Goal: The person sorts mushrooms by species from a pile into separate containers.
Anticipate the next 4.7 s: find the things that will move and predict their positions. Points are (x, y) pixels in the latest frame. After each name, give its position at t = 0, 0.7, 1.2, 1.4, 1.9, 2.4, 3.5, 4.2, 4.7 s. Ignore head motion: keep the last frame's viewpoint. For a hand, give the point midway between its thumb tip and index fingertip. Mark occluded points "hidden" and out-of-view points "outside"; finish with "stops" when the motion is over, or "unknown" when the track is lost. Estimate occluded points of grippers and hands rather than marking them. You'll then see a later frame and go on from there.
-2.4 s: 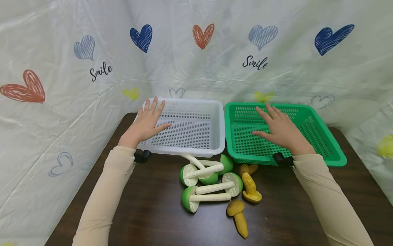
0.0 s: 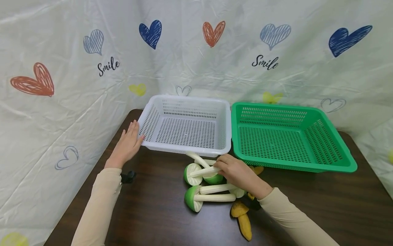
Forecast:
green-capped mushroom with white stem: (201, 172) (197, 168) (195, 163) (194, 160) (193, 147) (193, 138) (189, 134) (187, 139) (191, 143)
right hand: (222, 171) (221, 168) (221, 165) (221, 163) (219, 151) (217, 144) (208, 137) (204, 141) (205, 141)

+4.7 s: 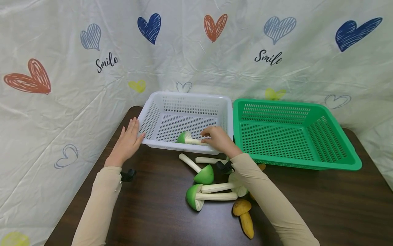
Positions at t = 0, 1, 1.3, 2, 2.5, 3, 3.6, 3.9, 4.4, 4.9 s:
right hand: (206, 139) (221, 143) (232, 151) (253, 174) (253, 182) (252, 184) (250, 184) (248, 186) stops

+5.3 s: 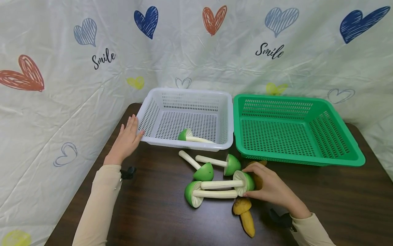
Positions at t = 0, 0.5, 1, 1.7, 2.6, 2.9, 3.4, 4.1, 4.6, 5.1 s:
green-capped mushroom with white stem: (232, 184) (234, 182) (234, 182) (235, 176) (233, 167) (230, 163) (229, 156) (224, 147) (221, 140) (215, 133)
right hand: (249, 185) (250, 183) (251, 183) (253, 179) (251, 170) (248, 165) (246, 158) (242, 149) (238, 141) (230, 134)

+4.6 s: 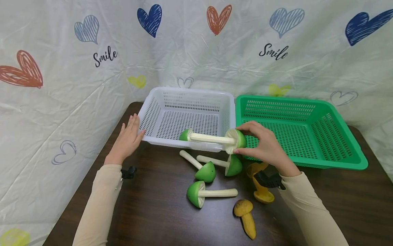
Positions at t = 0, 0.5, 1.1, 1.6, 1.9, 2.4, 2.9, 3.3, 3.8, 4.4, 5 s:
green-capped mushroom with white stem: (223, 141) (218, 133) (213, 131) (211, 131) (209, 133) (207, 131) (205, 123) (203, 131) stops
right hand: (241, 143) (233, 135) (225, 132) (221, 131) (219, 133) (220, 132) (221, 132) (223, 134) (227, 137) (232, 155) (232, 180)

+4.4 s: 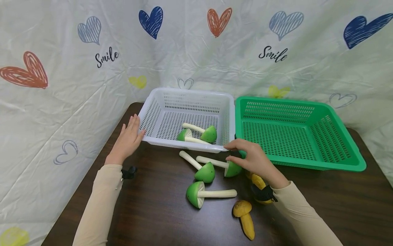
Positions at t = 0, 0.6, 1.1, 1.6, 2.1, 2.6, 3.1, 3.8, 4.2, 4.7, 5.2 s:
green-capped mushroom with white stem: (206, 194) (206, 194) (206, 194) (206, 194) (206, 194) (205, 195) (205, 194) (205, 191) (205, 187) (206, 180) (208, 172)
right hand: (231, 156) (230, 180) (227, 192) (231, 197) (232, 196) (231, 197) (231, 196) (232, 193) (232, 190) (233, 185) (235, 179)

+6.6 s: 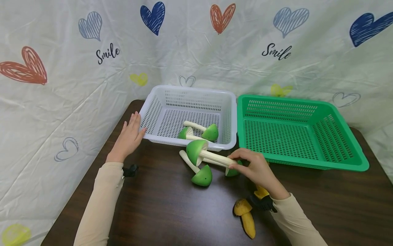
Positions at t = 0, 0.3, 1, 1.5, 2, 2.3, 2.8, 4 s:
green-capped mushroom with white stem: (207, 154) (208, 150) (206, 140) (204, 135) (201, 129) (199, 127) (195, 125) (193, 133)
right hand: (234, 165) (233, 161) (230, 153) (228, 146) (224, 141) (222, 139) (216, 137) (214, 136)

